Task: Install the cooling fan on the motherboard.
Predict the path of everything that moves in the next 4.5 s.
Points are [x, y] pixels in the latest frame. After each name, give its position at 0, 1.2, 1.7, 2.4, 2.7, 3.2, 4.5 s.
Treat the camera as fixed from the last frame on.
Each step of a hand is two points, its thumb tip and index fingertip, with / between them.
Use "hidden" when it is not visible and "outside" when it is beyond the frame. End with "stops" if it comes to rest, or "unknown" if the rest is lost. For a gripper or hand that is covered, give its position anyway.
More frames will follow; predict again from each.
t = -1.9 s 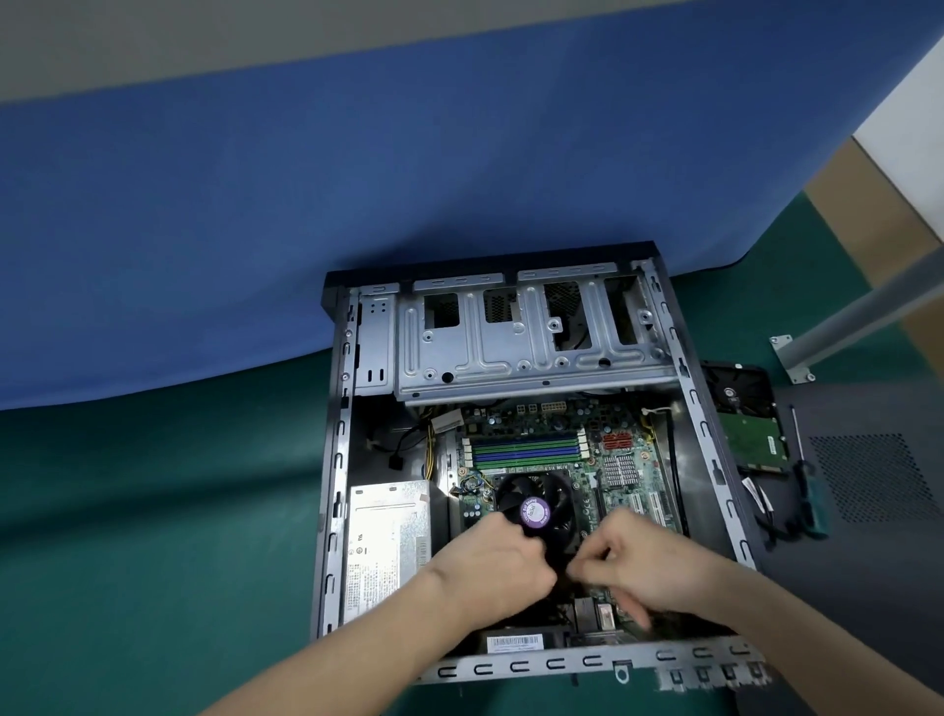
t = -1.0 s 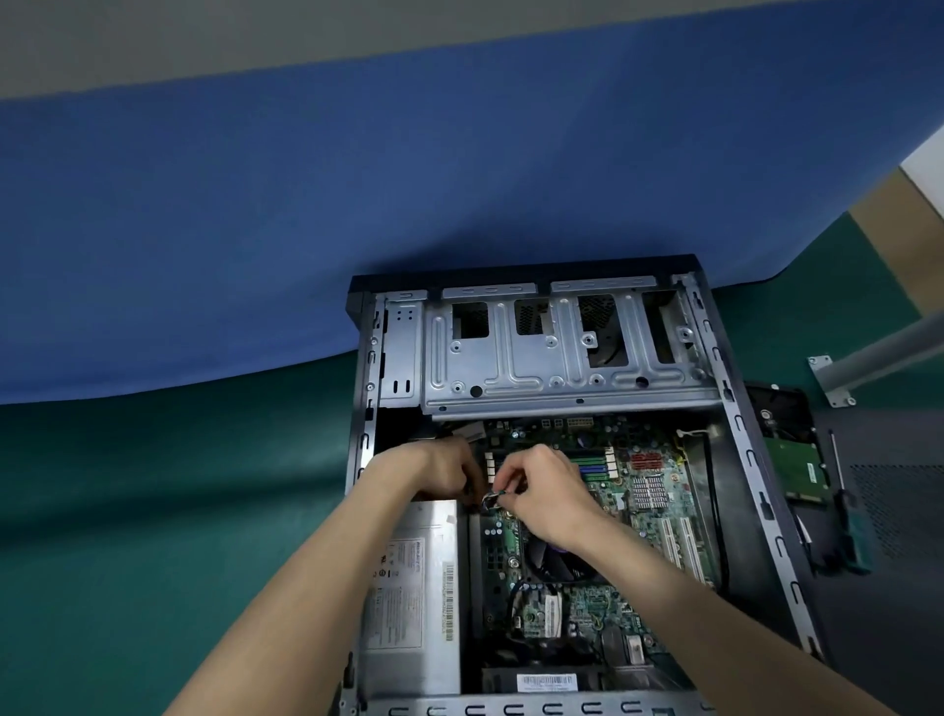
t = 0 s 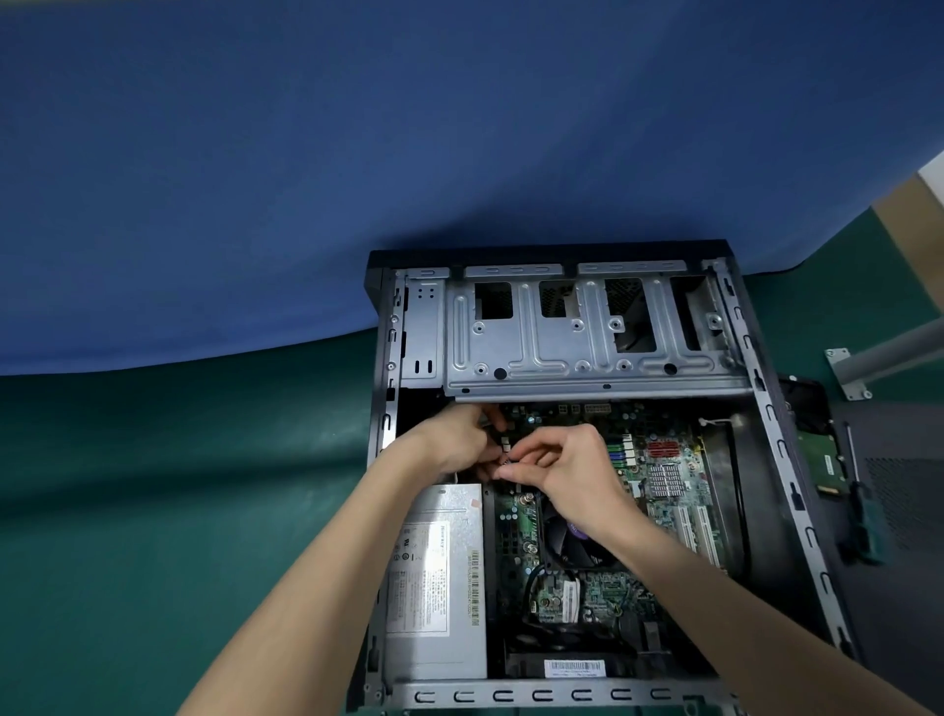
thin fan cable with small plug: [504, 452] [502, 483] hidden hidden hidden hidden [505, 481]
left hand: [488, 447]/[503, 437] [388, 418]/[416, 405] [386, 422]/[416, 405] stops
right hand: [493, 477]/[505, 466] [507, 486]/[523, 490] [516, 483]/[520, 488] [522, 484]/[524, 484] [520, 474]/[508, 483] [529, 488]/[521, 494] [513, 483]/[500, 462]

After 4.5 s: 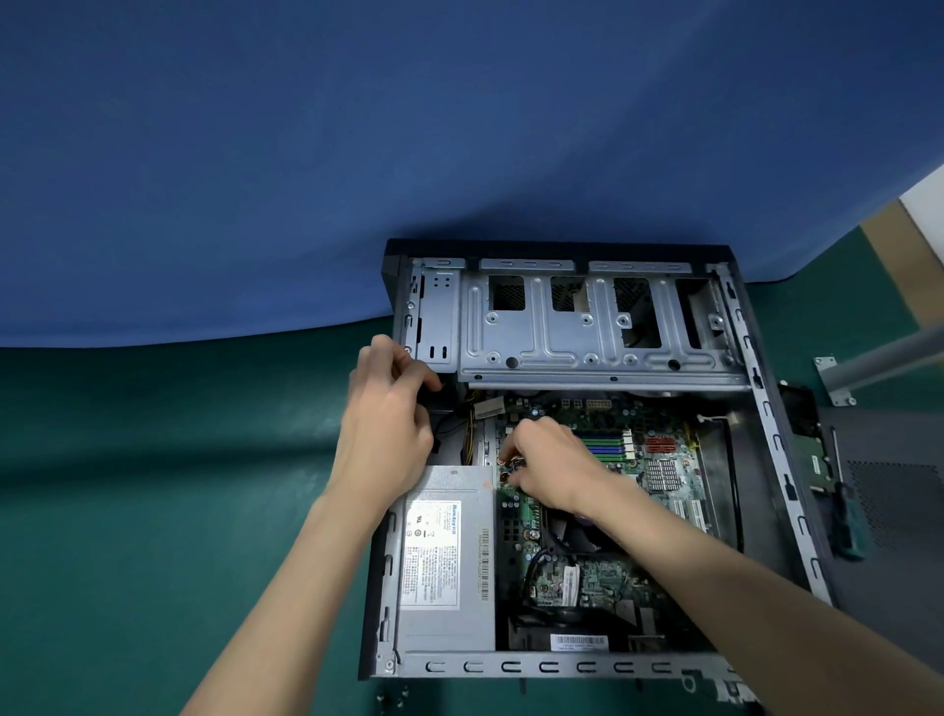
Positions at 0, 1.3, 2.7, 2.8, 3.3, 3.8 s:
thin fan cable with small plug: [509, 469] [531, 466] stops
black cable with small white plug: hidden hidden [702, 462] [725, 457] [720, 391] [692, 459]
yellow-black power cable with wide white connector: [488, 407] [502, 423] hidden hidden hidden hidden
left hand: [399, 408]/[425, 390] [501, 442]/[484, 409] [741, 528]/[723, 521] [731, 534]/[734, 493] [721, 427]/[728, 407] [711, 466]/[699, 461]
right hand: [516, 471]/[504, 451] [746, 386]/[743, 387] [693, 433]/[656, 410] [718, 416]/[681, 400] [744, 434]/[702, 437] [704, 469]/[695, 477]

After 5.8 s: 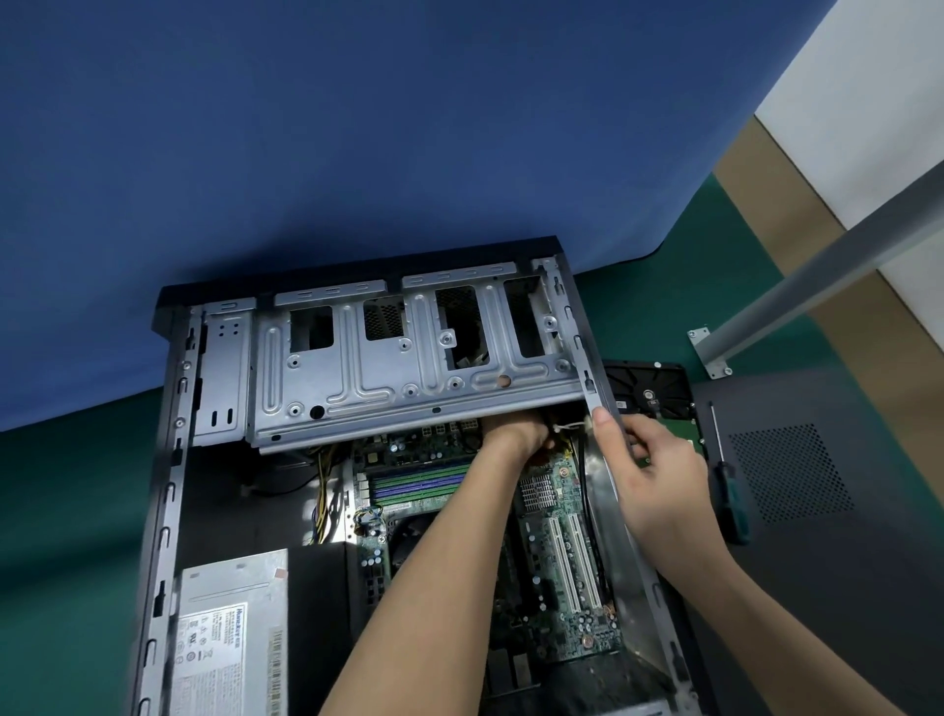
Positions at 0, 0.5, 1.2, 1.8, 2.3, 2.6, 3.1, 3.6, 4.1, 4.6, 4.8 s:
thin cable with green plug: hidden hidden hidden hidden hidden [389, 485] [355, 490] [385, 482] [361, 460] stops
left hand: [542, 427]/[552, 429] [530, 423]/[524, 414] [371, 490]/[382, 453] [362, 360]/[390, 352] [382, 438]/[396, 412] [371, 498]/[390, 496] [367, 507]/[355, 482] [271, 482]/[293, 468] [269, 504]/[250, 559] stops
right hand: [603, 412]/[595, 451] [599, 408]/[599, 449] [445, 502]/[446, 497] [473, 477]/[467, 469] [455, 470]/[450, 437] [390, 491]/[378, 456] [364, 502]/[372, 478] [382, 488]/[381, 476] [359, 457]/[373, 442] stops

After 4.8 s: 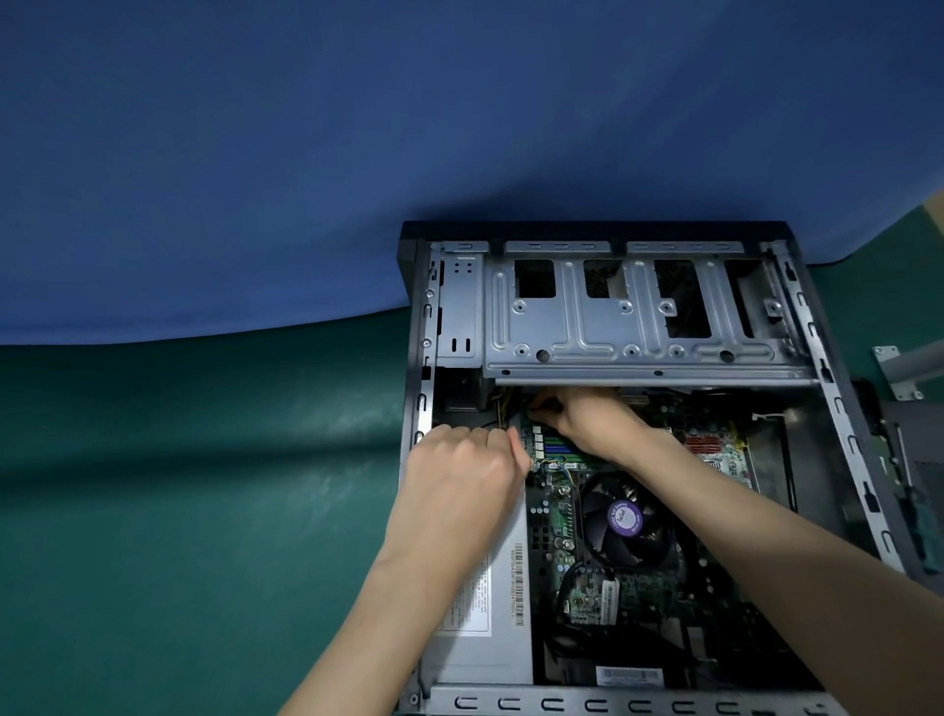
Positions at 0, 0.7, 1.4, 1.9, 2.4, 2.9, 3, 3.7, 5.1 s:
yellow-black power cable with wide white connector: [720, 400] [720, 400] [720, 400] [727, 408] [734, 417] [724, 429] [716, 425] [651, 398] [645, 396]
yellow-black power cable with small square connector: hidden hidden hidden [573, 405] [593, 398] hidden hidden hidden hidden
left hand: [504, 437]/[493, 477] [503, 446]/[491, 480] [541, 407]/[511, 413] [554, 418]/[544, 414] [575, 440]/[575, 441] [672, 421]/[670, 409] [706, 437]/[695, 403] [580, 391]/[594, 368] [619, 385]/[602, 364]
right hand: [533, 414]/[539, 401] [541, 405]/[530, 396] [630, 439]/[612, 415] [620, 408]/[615, 403] [671, 412]/[649, 403] [678, 421]/[668, 426] [672, 419]/[666, 421] [854, 349]/[833, 347] [799, 362]/[799, 332]

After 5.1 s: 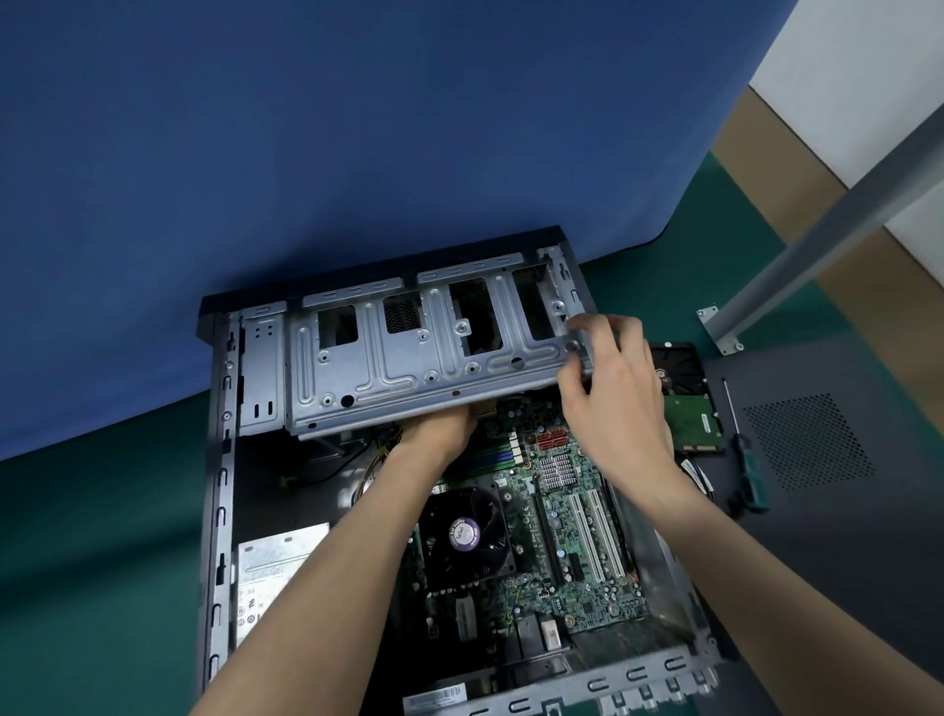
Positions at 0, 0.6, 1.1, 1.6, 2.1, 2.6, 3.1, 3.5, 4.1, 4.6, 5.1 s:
yellow-black power cable with small square connector: hidden hidden hidden hidden hidden [415, 527] [446, 576] [433, 624] hidden hidden [452, 595]
left hand: [464, 401]/[454, 382] [479, 404]/[469, 375] [475, 413]/[478, 387] [435, 421]/[416, 403] [414, 454]/[434, 428] [391, 532]/[393, 543] [424, 573]/[432, 559] [409, 595]/[432, 586] [406, 586]/[420, 588] [422, 605]/[441, 581] [441, 602]/[448, 584]
right hand: [574, 355]/[572, 327] [574, 355]/[571, 326] [575, 356]/[574, 325] [575, 356]/[574, 325] [572, 357]/[572, 323] [486, 460]/[471, 450] [440, 588]/[437, 572] [425, 634]/[439, 631] [470, 557]/[412, 489] [456, 575]/[416, 486] [452, 577]/[423, 492]

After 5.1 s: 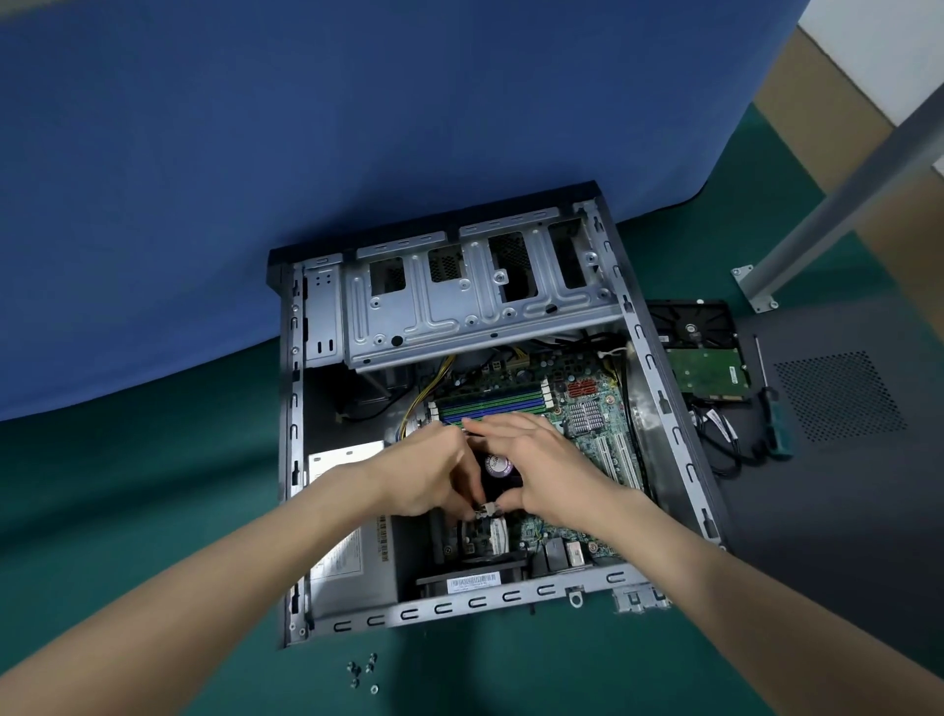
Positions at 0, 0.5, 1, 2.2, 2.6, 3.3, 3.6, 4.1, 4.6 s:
left hand: [478, 514]/[485, 501] [455, 512]/[468, 506] [463, 503]/[476, 507] [465, 504]/[478, 500] [465, 501]/[477, 501] [462, 505]/[475, 499] [463, 506]/[475, 498] [474, 513]/[482, 512] [469, 518]/[477, 520]

